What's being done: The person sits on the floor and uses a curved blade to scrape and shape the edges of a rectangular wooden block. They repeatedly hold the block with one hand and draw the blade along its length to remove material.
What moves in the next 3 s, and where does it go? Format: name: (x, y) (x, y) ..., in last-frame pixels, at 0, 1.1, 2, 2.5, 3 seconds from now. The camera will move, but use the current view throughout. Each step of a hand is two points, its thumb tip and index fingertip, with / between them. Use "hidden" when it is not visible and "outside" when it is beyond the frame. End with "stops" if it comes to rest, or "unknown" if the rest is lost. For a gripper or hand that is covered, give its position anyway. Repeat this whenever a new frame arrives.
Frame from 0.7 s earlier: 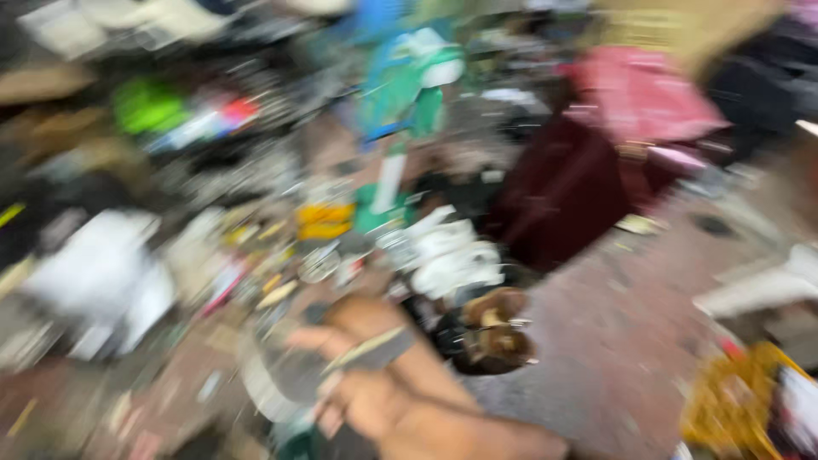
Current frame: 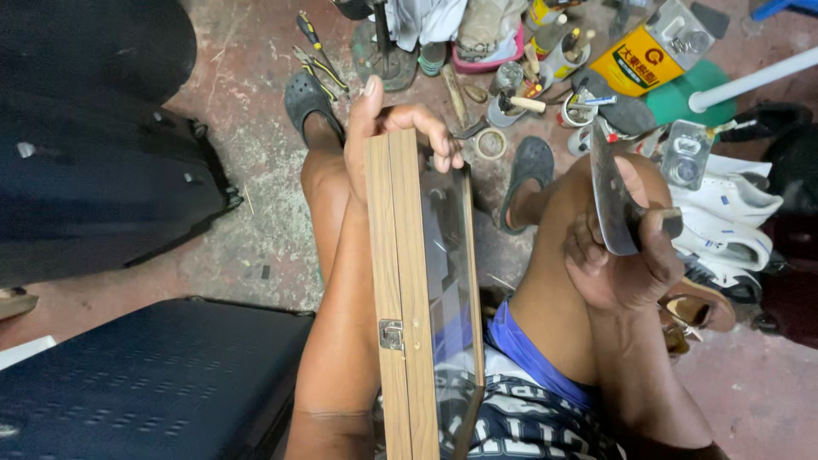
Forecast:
wooden box with metal latch: (415, 300) (528, 302) (531, 327) (532, 333) (507, 293)
curved steel blade: (617, 204) (625, 344) (611, 360) (605, 354) (572, 293)
left hand: (366, 87)/(431, 149) (591, 63)/(608, 175) (596, 94)/(625, 157) (594, 102)/(609, 181) (537, 86)/(563, 154)
right hand: (666, 222)/(612, 169) (638, 356)/(599, 295) (595, 359)/(574, 307) (584, 366)/(574, 305) (536, 320)/(551, 255)

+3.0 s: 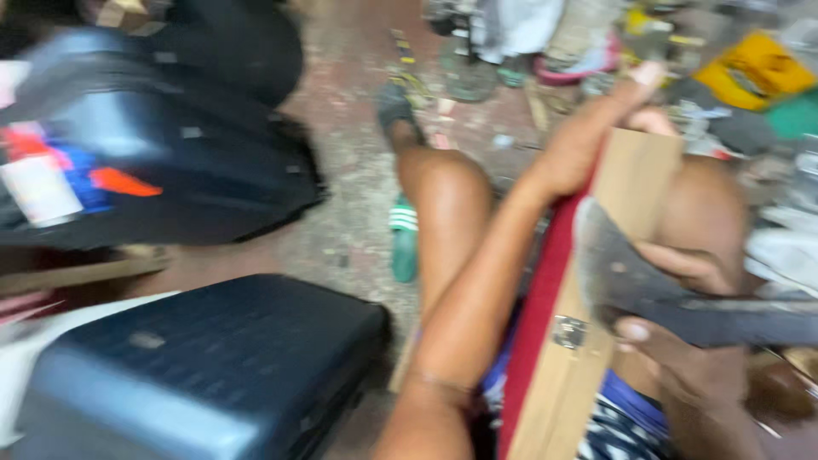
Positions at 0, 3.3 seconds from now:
curved steel blade: (671, 300) outside
left hand: (644, 74)/(669, 149) (714, 61)/(733, 113)
right hand: (624, 324)/(647, 258) outside

